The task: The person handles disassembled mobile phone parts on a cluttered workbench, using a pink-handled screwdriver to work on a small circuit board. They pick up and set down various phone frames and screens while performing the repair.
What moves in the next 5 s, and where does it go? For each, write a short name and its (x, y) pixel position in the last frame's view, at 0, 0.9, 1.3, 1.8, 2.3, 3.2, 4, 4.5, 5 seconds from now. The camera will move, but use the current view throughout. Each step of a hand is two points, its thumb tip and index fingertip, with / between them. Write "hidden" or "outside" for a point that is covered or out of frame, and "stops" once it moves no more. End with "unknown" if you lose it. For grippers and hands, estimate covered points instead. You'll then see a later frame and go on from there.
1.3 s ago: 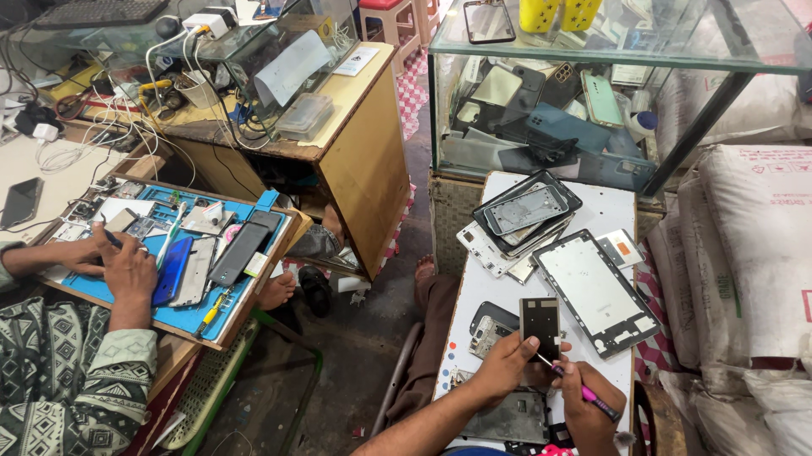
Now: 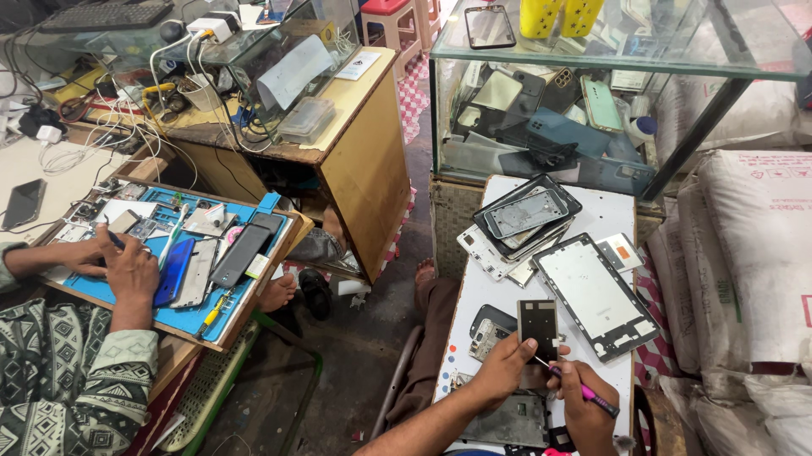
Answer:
pink-handled screwdriver: (584, 390) (570, 391) (564, 395) (567, 397) (566, 397) (564, 395) (562, 398) (577, 387) (565, 392)
right hand: (566, 365)/(552, 366) (547, 370)/(544, 361) (540, 371)/(538, 362) (542, 371)/(539, 364) (542, 371)/(539, 360) (539, 370)/(539, 362) (539, 373)/(537, 364) (555, 362)/(552, 356) (543, 367)/(540, 358)

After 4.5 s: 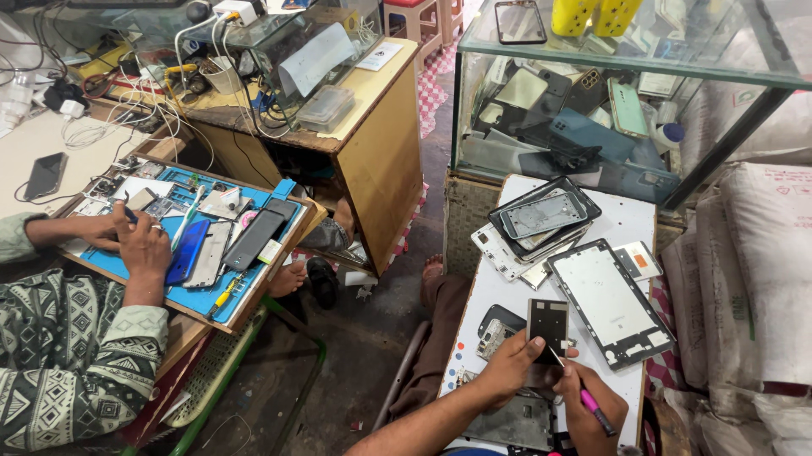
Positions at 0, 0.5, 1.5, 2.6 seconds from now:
pink-handled screwdriver: (585, 395) (573, 400) (575, 400) (590, 411)
left hand: (540, 332)/(558, 334) (540, 333)/(559, 334) (541, 333)/(557, 337) (518, 338)/(554, 358)

